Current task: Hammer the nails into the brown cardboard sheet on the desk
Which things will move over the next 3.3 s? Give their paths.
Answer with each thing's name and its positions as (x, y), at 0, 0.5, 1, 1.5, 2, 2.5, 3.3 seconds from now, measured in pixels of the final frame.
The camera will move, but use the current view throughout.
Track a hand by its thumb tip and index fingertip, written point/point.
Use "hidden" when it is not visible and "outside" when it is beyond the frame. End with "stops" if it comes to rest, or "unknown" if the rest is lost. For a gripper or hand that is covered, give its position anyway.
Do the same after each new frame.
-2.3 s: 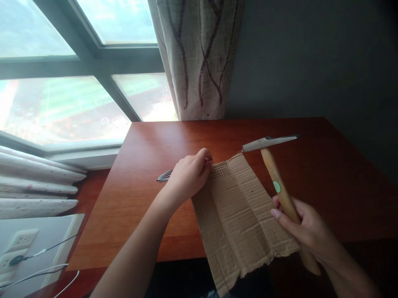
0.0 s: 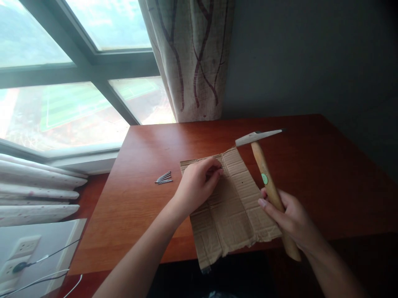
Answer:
wooden-handled hammer: (264, 173) (266, 169) (268, 169) (266, 171) (267, 170) (266, 171) (274, 169)
small steel nail: (221, 171) (220, 161) (222, 157) stops
left hand: (220, 172)/(221, 175) (221, 163)/(220, 163) (222, 156)/(223, 156) (221, 157)/(222, 158) stops
right hand: (258, 199)/(260, 199) (268, 188)/(262, 195) (264, 196)/(263, 195) (261, 196)/(263, 197) (260, 195)/(263, 197) (259, 196)/(263, 197) (280, 192)/(274, 189)

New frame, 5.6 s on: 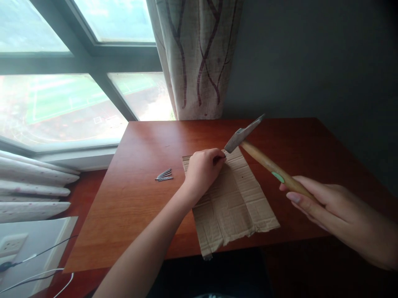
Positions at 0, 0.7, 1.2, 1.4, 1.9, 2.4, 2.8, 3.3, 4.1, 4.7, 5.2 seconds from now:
wooden-handled hammer: (272, 168) (268, 172) (270, 170) (266, 171) (264, 173) (261, 175) (261, 175) (259, 176) (263, 163) (249, 157) (249, 157)
left hand: (220, 160)/(225, 160) (231, 204)/(233, 193) (230, 204)/(232, 191) (229, 204)/(231, 190) (230, 204)/(231, 190) (230, 204)/(231, 190) (231, 204)/(231, 191) (229, 204)/(231, 190) (227, 193)/(230, 193) (222, 160)/(220, 162) (220, 162)/(220, 163)
right hand: (281, 193)/(287, 203) (279, 197)/(280, 205) (278, 199)/(281, 206) (276, 198)/(278, 205) (273, 197)/(276, 207) (271, 199)/(273, 208) (272, 201)/(269, 203) (270, 201)/(269, 206) (260, 186)/(262, 184) (243, 178)/(249, 174) (243, 177)/(248, 173)

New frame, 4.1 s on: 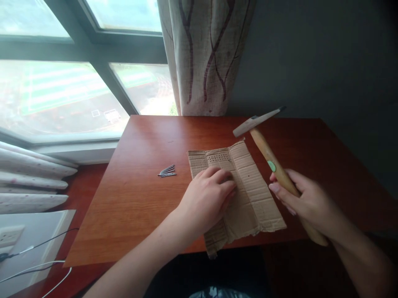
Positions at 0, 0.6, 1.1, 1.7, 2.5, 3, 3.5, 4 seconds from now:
wooden-handled hammer: (271, 161) (256, 155) (256, 155) (317, 144) (323, 157) (318, 160) (308, 159) (322, 160)
small steel nail: hidden hidden hidden hidden (168, 171) (175, 168) (230, 152) (228, 153)
left hand: (234, 191)/(236, 191) (228, 157)/(226, 160) (227, 159)/(226, 161) (172, 157)/(175, 156) (165, 178)/(167, 178) (171, 175)/(174, 175) (228, 155)/(230, 155) (224, 157)/(227, 157)
right hand: (269, 185)/(269, 183) (250, 176)/(256, 172) (250, 175)/(255, 172) (287, 158)/(290, 166) (289, 161)/(287, 174) (285, 163)/(285, 176) (278, 163)/(279, 174) (287, 161)/(288, 174)

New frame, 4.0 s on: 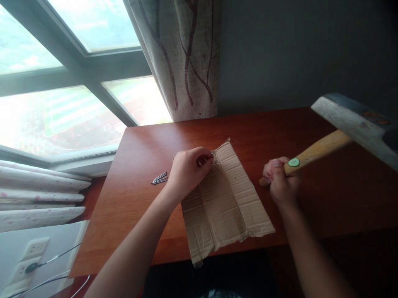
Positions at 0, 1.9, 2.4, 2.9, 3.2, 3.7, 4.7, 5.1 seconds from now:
wooden-handled hammer: (309, 155) (261, 154) (263, 156) (265, 157) (262, 162) (263, 162) (259, 166) (260, 166)
left hand: (208, 161)/(211, 161) (209, 162)/(213, 162) (209, 162)/(213, 162) (210, 162)/(213, 162) (209, 163)/(213, 164) (207, 165)/(213, 162) (212, 195)/(217, 189) (212, 195)/(217, 189)
right hand: (273, 159)/(277, 173) (276, 171)/(284, 175) unknown

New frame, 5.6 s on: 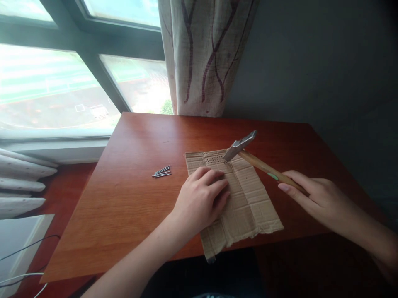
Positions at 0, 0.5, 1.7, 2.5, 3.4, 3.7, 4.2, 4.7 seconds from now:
wooden-handled hammer: (267, 169) (267, 170) (300, 144) (295, 147) stops
small steel nail: hidden hidden hidden hidden (165, 179) (163, 179) (166, 183) (172, 188)
left hand: (227, 191)/(230, 186) (227, 191)/(231, 186) (226, 191)/(232, 185) (157, 181)/(156, 181) (156, 182)/(155, 185) (155, 185)/(154, 186) (158, 189)/(158, 191) (167, 191)/(165, 191)
right hand: (279, 185)/(279, 188) (280, 187)/(279, 189) (273, 150)/(270, 164) (266, 152)/(268, 167) stops

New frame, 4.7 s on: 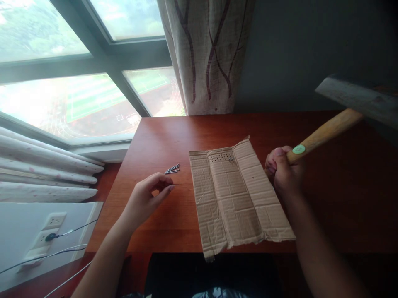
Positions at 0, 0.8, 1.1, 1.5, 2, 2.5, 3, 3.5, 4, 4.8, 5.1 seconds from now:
wooden-handled hammer: (314, 140) (313, 140) (311, 139) (313, 139) (313, 140) (313, 139) (313, 139) (314, 140) (284, 147) (281, 155) (281, 155)
small steel nail: (177, 185) (214, 156) (222, 150) (225, 153) (226, 153) stops
left hand: (173, 187)/(171, 187) (213, 161)/(215, 151) (228, 154)/(225, 152) (226, 154)/(227, 154) (226, 154)/(227, 154) (225, 155)/(228, 155) stops
right hand: (276, 149)/(279, 164) (275, 149)/(276, 164) (274, 149)/(276, 166) (275, 148)/(277, 164) (275, 148)/(278, 164) (276, 148)/(278, 165) (275, 148)/(277, 165) (275, 149)/(277, 165) (296, 166)/(307, 178) (299, 172)/(320, 186) (298, 173)/(320, 186)

